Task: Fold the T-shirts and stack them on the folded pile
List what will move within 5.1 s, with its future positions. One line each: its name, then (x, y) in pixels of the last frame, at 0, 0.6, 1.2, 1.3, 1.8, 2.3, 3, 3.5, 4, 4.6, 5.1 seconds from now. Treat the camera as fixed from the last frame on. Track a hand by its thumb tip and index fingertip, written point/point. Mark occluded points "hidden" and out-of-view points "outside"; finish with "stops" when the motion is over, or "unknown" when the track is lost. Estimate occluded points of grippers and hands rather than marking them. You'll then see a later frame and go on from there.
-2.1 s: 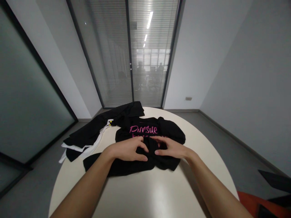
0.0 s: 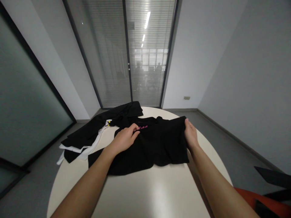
black T-shirt with pink lettering: (145, 147) (149, 162) (148, 169) (148, 170) (148, 168) (148, 166) (148, 160) (149, 157) stops
left hand: (139, 133)/(139, 131) (148, 190)/(150, 187) (126, 136)/(124, 133) (124, 137)/(123, 132) (115, 135)/(118, 121) (113, 135)/(112, 124) (114, 133)/(114, 121) (110, 131)/(110, 127) (113, 128)/(111, 121) (119, 134)/(114, 139) (118, 140)/(115, 141)
right hand: (186, 119)/(180, 120) (197, 120)/(190, 130) (172, 132)/(177, 130) (173, 133)/(177, 133) (179, 126)/(181, 127) (177, 138)/(185, 139) (184, 132)/(190, 121) (184, 132)/(188, 129) (175, 130)/(174, 129) (129, 190)/(114, 192) (122, 203)/(119, 189)

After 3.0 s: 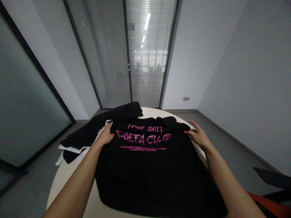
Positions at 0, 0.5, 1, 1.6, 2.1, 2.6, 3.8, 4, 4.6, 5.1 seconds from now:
left hand: (114, 133)/(113, 121) (109, 131)/(110, 128) (113, 128)/(110, 122) (118, 134)/(113, 139) (117, 141)/(114, 142) (116, 140)/(112, 145) unknown
right hand: (183, 132)/(189, 121) (184, 132)/(187, 129) (174, 130)/(174, 130) (128, 190)/(114, 193) (121, 203)/(118, 189) (120, 201)/(121, 195) (188, 142)/(192, 142) (187, 149)/(196, 153) unknown

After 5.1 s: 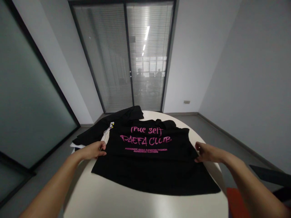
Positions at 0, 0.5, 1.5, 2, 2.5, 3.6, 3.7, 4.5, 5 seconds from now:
black T-shirt with pink lettering: (148, 156) (147, 158) (147, 165) (147, 166) (147, 162) (148, 158) stops
left hand: (106, 154)/(103, 150) (129, 182)/(132, 174) outside/(125, 212) (134, 141)/(133, 137) (134, 137)/(134, 136) (134, 135)/(134, 133) (134, 135)/(134, 132) (125, 121)/(121, 116) (133, 127)/(131, 127)
right hand: (197, 161)/(197, 152) (163, 188)/(158, 180) outside (153, 144)/(151, 140) (158, 124)/(163, 126) (167, 117)/(172, 112) (165, 122)/(171, 115) (157, 126)/(156, 122) (157, 127)/(155, 124)

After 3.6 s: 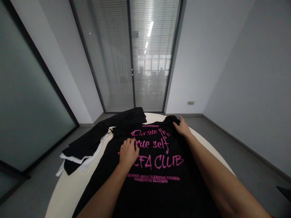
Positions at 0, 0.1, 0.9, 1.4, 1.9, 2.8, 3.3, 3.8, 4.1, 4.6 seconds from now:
black T-shirt with pink lettering: (151, 174) (152, 175) (150, 173) (151, 174) (150, 173) (149, 173) (150, 172) (151, 176) (151, 182) (151, 185)
left hand: (136, 145)/(136, 142) (136, 145)/(136, 141) (126, 128)/(121, 122) (135, 135)/(132, 135) (126, 125)/(128, 122) (131, 125)/(122, 115) (114, 122)/(110, 120) (122, 135)/(118, 125) (112, 145)/(109, 142) (103, 157)/(99, 157)
right hand: (174, 123)/(180, 118) (171, 128)/(179, 120) (163, 134)/(161, 129) (162, 135)/(160, 131) (162, 135)/(160, 131) (157, 138)/(157, 132) (157, 137)/(157, 132) (150, 147)/(148, 147) (154, 160)/(152, 160) (200, 153)/(204, 155)

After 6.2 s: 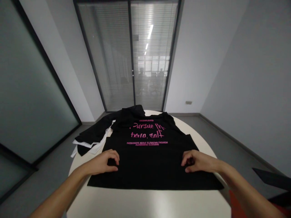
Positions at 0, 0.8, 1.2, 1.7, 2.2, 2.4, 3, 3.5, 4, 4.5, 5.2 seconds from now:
black T-shirt with pink lettering: (148, 151) (148, 155) (148, 173) (147, 169) (148, 168) (147, 168) (148, 168) (149, 165) (149, 158) stops
left hand: (117, 170)/(118, 167) (112, 176)/(110, 179) outside (113, 138)/(110, 130) (111, 134)/(113, 127) (113, 132)/(114, 127) (112, 134)/(111, 129) (143, 135)/(143, 129) (146, 135)/(144, 130) stops
right hand: (186, 171)/(182, 167) (193, 181)/(193, 180) outside (181, 138)/(183, 137) (179, 134)/(180, 129) (169, 134)/(169, 129) (165, 134)/(167, 131) (165, 127)/(176, 122) (170, 117)/(171, 117) (187, 113)/(189, 110) (166, 122)/(168, 116)

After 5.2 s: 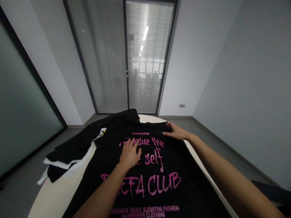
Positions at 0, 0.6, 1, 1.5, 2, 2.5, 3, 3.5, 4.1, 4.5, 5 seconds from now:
black T-shirt with pink lettering: (143, 177) (142, 178) (141, 173) (141, 170) (142, 171) (141, 172) (140, 172) (142, 173) (141, 177) stops
right hand: (164, 132)/(166, 125) (162, 136)/(164, 138) (157, 123)/(155, 123) (155, 120)/(156, 120) (150, 124)/(151, 121) (139, 125)/(140, 125) (135, 126)/(135, 125) (143, 129)/(149, 126) (169, 130)/(168, 128) (175, 136)/(178, 136) (176, 137)/(173, 130)

